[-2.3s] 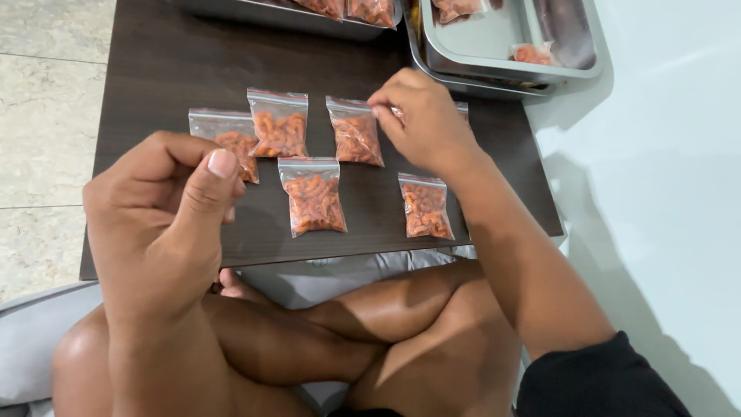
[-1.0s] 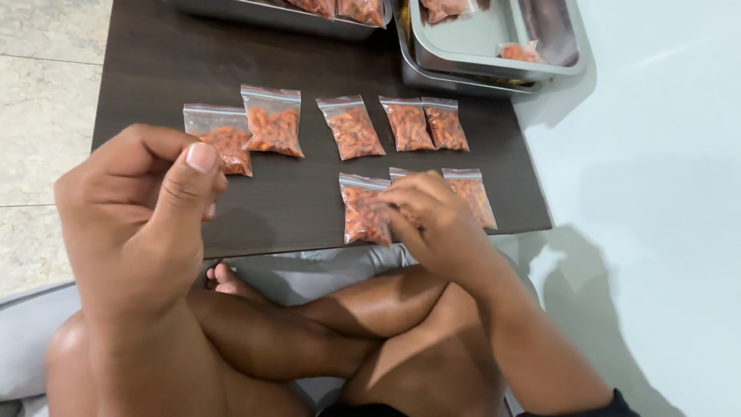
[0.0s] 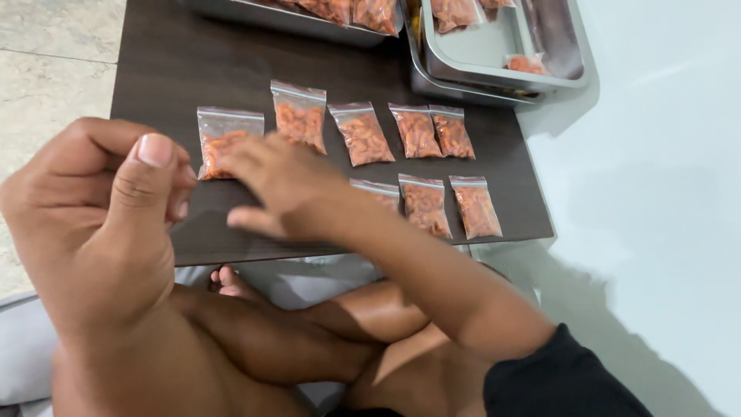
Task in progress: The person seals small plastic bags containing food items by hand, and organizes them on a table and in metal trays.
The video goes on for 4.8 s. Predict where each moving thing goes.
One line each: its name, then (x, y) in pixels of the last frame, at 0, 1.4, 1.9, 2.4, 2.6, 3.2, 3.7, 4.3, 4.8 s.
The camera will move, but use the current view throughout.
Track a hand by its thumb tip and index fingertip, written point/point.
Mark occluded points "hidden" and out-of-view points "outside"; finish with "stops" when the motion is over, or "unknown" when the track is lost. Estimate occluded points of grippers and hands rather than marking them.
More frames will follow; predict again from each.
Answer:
small zip bag of orange snacks: (228, 144) (294, 206) stops
small zip bag of orange snacks: (300, 116) (287, 106) (286, 90) (270, 106) (267, 118) (268, 128) (340, 153) (301, 126) (294, 125)
left hand: (154, 129)/(170, 169) (113, 132)/(139, 168) (110, 127)/(136, 171) (113, 120)/(139, 156) (124, 119)/(149, 157) (224, 228)/(226, 243) (340, 357)/(337, 314) (278, 113)/(235, 137) (273, 123)/(254, 143)
right hand: (231, 222)/(219, 160) (306, 141)/(292, 123) (319, 93)/(304, 89) (272, 107)/(281, 113) (268, 98)/(279, 101) (275, 103)/(274, 121) (398, 404)/(370, 337) (336, 336)/(323, 328) (291, 296)/(293, 298)

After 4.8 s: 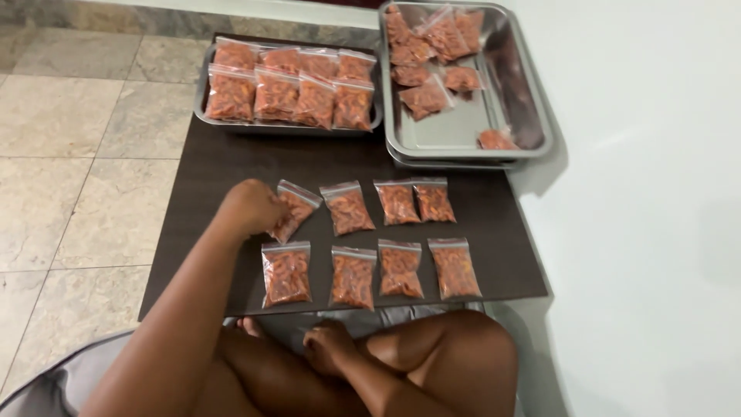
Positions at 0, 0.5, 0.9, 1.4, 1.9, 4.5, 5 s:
small zip bag of orange snacks: (286, 273) (286, 273) (286, 273) (288, 274) (286, 239) hidden (235, 95)
small zip bag of orange snacks: (292, 211) (224, 51) (243, 51) stops
small zip bag of orange snacks: (353, 277) (353, 277) (353, 277) (353, 277) (353, 277) (282, 58) (284, 54)
left hand: (284, 207)/(268, 223) (209, 55)/(192, 41) (232, 49)/(212, 31) (288, 250)/(236, 274) (275, 245)/(268, 246) (256, 40)/(256, 50) (344, 209)/(316, 217)
right hand: (306, 349)/(307, 351) (309, 345)/(313, 351) (306, 340)/(310, 340) (299, 366)/(303, 356) (302, 371)/(300, 365) unknown

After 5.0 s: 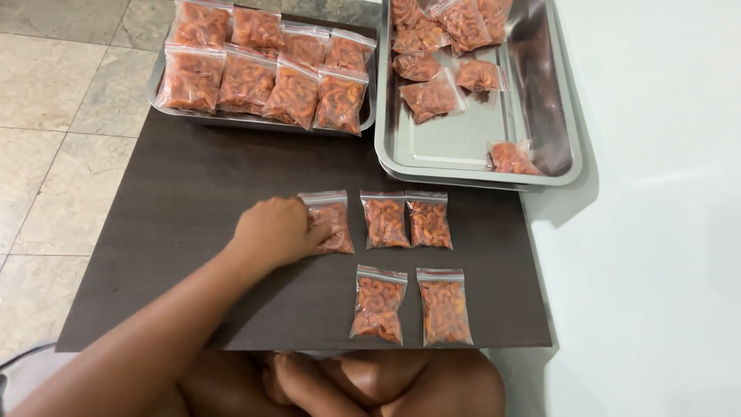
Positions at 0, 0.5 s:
small zip bag of orange snacks: (328, 224) (287, 152)
left hand: (326, 223)/(294, 229) (261, 152)/(259, 167)

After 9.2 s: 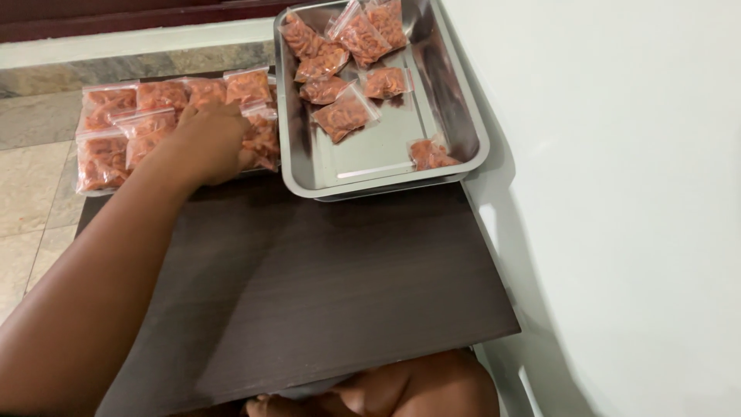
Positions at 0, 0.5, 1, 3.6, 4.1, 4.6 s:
small zip bag of orange snacks: (345, 115) (345, 115) (345, 115) (397, 94) (423, 100) (221, 242)
small zip bag of orange snacks: (386, 82) (386, 82) (386, 82) (352, 85) (348, 99) (348, 99)
small zip bag of orange snacks: (324, 90) (324, 90) (324, 90) (373, 90) (361, 113) (288, 126)
left hand: (256, 152)/(246, 141) (261, 148)/(256, 138) (260, 310)/(248, 277) unknown

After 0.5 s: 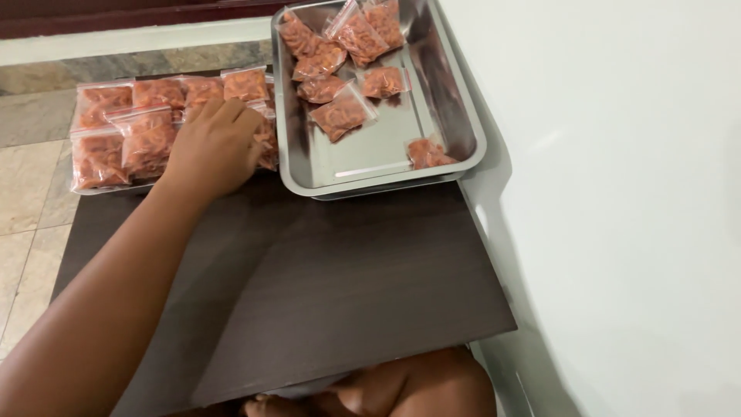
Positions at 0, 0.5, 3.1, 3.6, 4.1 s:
small zip bag of orange snacks: (342, 114) (342, 114) (395, 92) (420, 97) (221, 234)
small zip bag of orange snacks: (383, 81) (383, 81) (351, 81) (347, 95) (347, 95)
small zip bag of orange snacks: (321, 88) (321, 88) (372, 87) (360, 109) (288, 119)
left hand: (260, 144)/(256, 133) (258, 303)/(247, 271) unknown

